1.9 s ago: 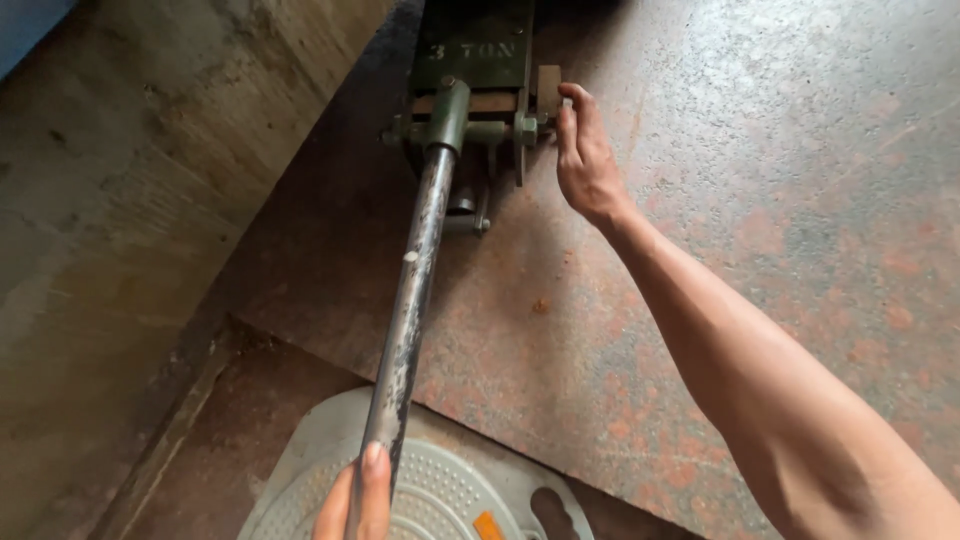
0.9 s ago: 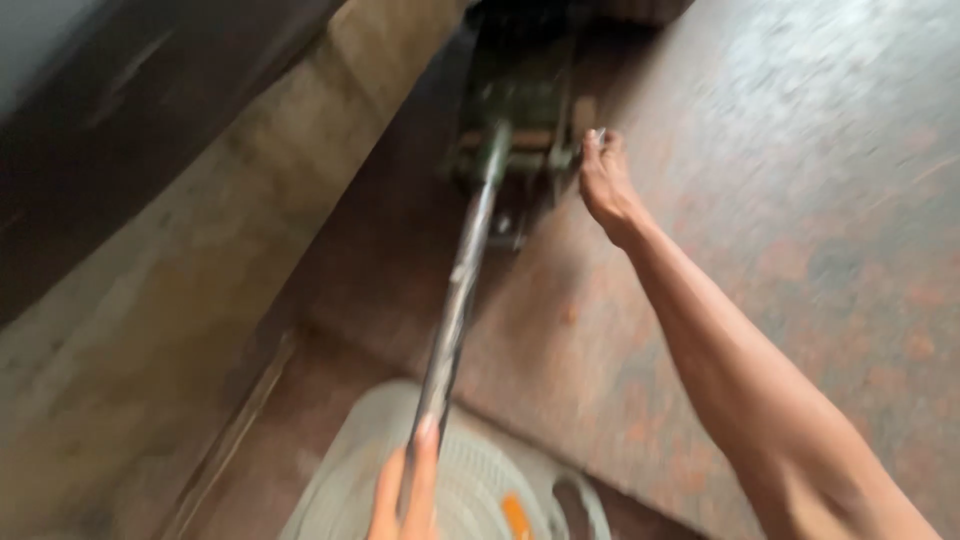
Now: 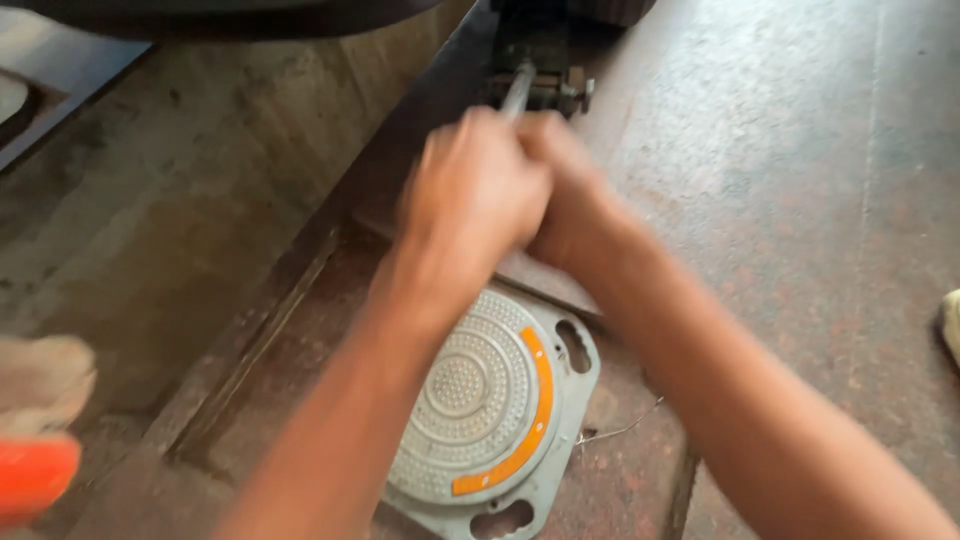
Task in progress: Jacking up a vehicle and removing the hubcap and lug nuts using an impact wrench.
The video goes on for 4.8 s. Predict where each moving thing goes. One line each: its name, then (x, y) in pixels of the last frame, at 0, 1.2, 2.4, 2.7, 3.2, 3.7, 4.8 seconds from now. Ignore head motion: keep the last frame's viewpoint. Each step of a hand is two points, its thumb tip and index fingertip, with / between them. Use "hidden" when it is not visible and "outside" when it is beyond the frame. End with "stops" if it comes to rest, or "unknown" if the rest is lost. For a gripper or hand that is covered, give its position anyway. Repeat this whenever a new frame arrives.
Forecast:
floor jack with long metal handle: (513, 102) (484, 191) (524, 204) (562, 107) (527, 150) (516, 202) (521, 243)
left hand: (511, 182)/(502, 173) (481, 297)/(458, 243) (506, 293)/(487, 264) (541, 98)/(535, 132) (497, 219)/(485, 217) (497, 299)/(467, 255) (509, 359)/(467, 321)
right hand: (492, 139)/(468, 166) (468, 245)/(455, 271) (495, 261)/(481, 275) (534, 107)/(518, 127) (484, 174)/(472, 190) (482, 234)/(481, 256) (482, 291)/(471, 307)

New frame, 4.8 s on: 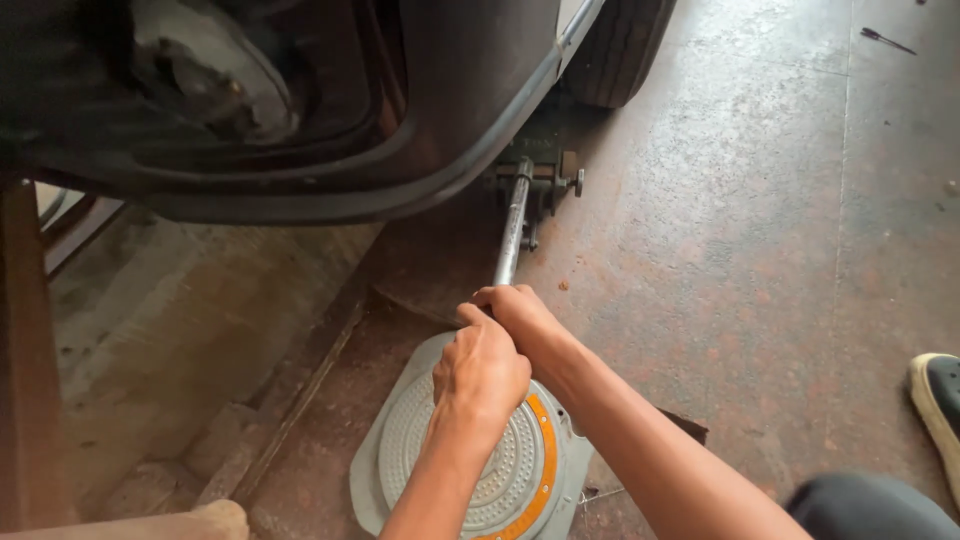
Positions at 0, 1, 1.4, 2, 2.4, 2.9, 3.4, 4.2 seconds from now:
floor jack with long metal handle: (510, 247) (522, 263) (528, 245) (534, 206) (523, 218) (549, 227) (559, 203) (531, 247)
left hand: (508, 349)/(469, 320) (515, 374)/(495, 362) (526, 351)/(510, 351) (528, 302)/(511, 308) (526, 311)/(512, 316) (548, 334)/(529, 340) (561, 303)/(541, 311) (529, 384)/(517, 358)
right hand: (479, 291)/(471, 306) (495, 324)/(509, 326) (501, 309)/(515, 313) (501, 266)/(507, 280) (504, 273)/(519, 281) (513, 297)/(528, 300) (518, 279)/(529, 287) (504, 309)/(517, 303)

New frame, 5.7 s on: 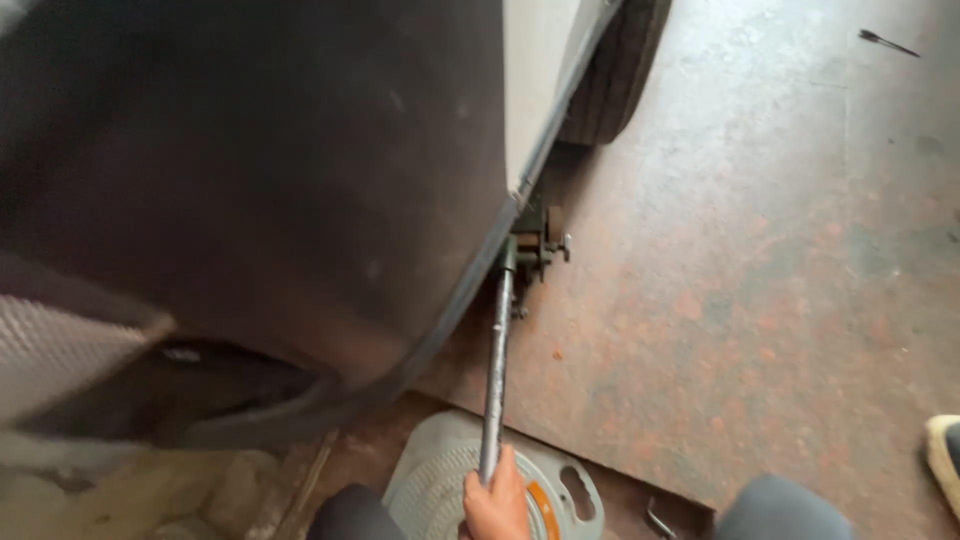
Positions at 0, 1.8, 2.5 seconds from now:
floor jack with long metal handle: (497, 382) (477, 337) (464, 441)
left hand: (519, 458)/(498, 480) (483, 416)/(479, 433) outside
right hand: (473, 457)/(490, 438) (470, 438)/(487, 431) (676, 455)/(668, 464)

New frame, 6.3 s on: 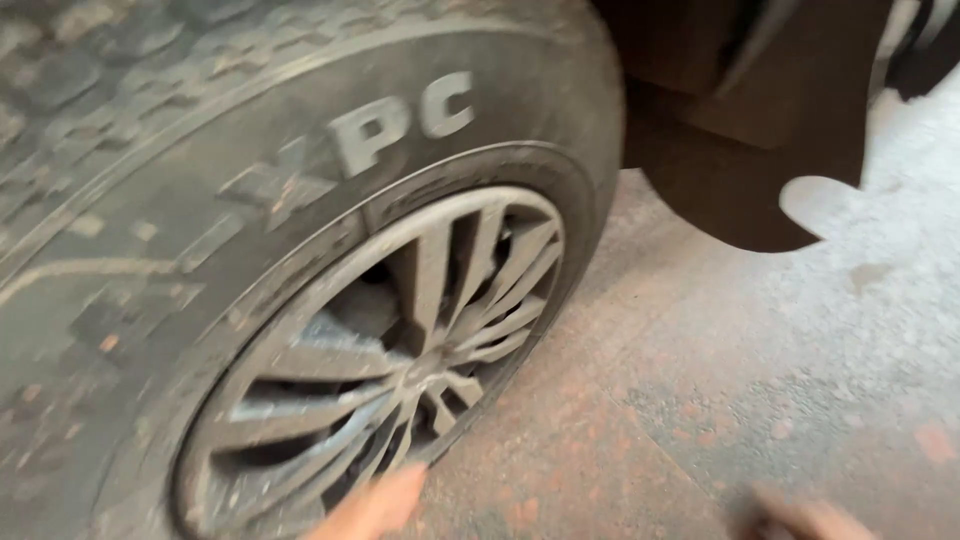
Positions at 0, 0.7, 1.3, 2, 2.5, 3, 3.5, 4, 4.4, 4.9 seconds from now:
gray plastic hubcap: (393, 372) (541, 299) (553, 307) (584, 302) (671, 362) outside hidden hidden hidden hidden
tire on steel wheel: (330, 300) (330, 300) (330, 300) (330, 300) (330, 300) (330, 300) (330, 300) (399, 291) (390, 318) (406, 307)
left hand: (428, 520)/(420, 424) (634, 52)/(607, 107) (625, 77)/(642, 166) (645, 120)/(645, 179) (772, 115)/(790, 202) outside outside outside outside outside
right hand: (724, 475)/(717, 456) (699, 59)/(583, 159) (665, 84)/(577, 183) (710, 105)/(600, 174) (764, 96)/(680, 169) outside (817, 188)/(776, 197) (725, 73)/(675, 105) (718, 69)/(679, 87) (711, 68)/(673, 92)

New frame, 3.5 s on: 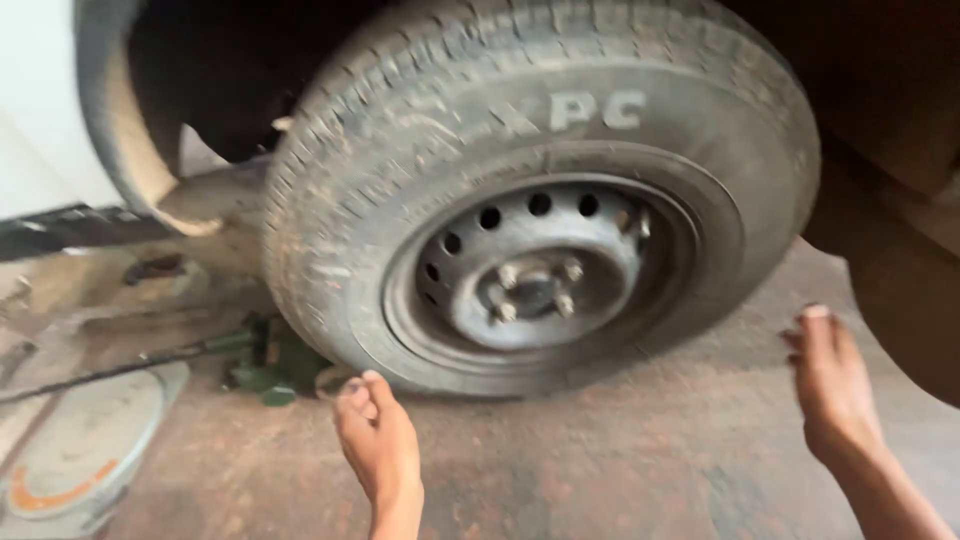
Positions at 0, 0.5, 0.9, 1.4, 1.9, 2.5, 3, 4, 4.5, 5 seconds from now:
tire on steel wheel: (540, 233) (486, 231) (468, 232) (473, 219) (475, 224) (475, 207) (468, 196) (499, 242) (498, 268) (477, 234)
left hand: (379, 378)/(381, 387) (215, 266)/(216, 273) (213, 263)/(225, 280) (241, 251)/(224, 237) (239, 238)/(242, 250) (233, 231)/(250, 239) (232, 238)/(247, 239) (234, 292)/(245, 294) unknown
right hand: (802, 316)/(795, 316) (777, 195)/(753, 205) (760, 189)/(755, 192) (759, 186)/(750, 194) (761, 198)/(754, 206) (772, 200)/(758, 200) (768, 190)/(751, 190) (749, 184)/(722, 190) (862, 174)/(823, 178) (819, 166)/(779, 168)

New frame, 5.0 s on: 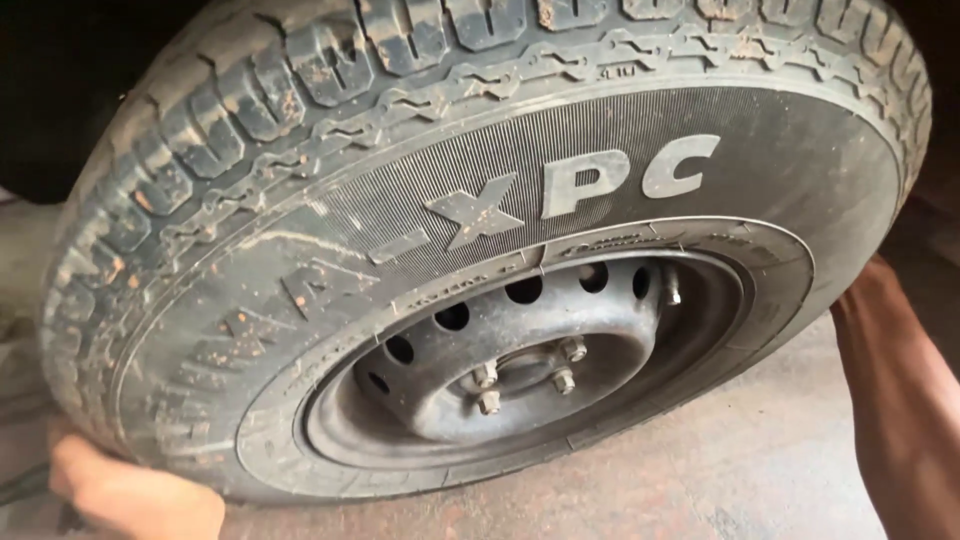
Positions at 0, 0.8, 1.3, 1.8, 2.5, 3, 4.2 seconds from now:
tire on steel wheel: (502, 278) (502, 253) (495, 244) (506, 240) (529, 258) (519, 242) hidden
left hand: (99, 521)/(119, 469) (85, 334)/(87, 328) (92, 326)/(98, 318) (97, 328)/(92, 314) (435, 21)/outside (397, 6)/outside outside
right hand: (922, 149)/(858, 150) (840, 197)/(803, 189) (841, 181)/(793, 167) (831, 180)/(787, 169) (651, 385)/(610, 377) (621, 368)/(605, 357) outside

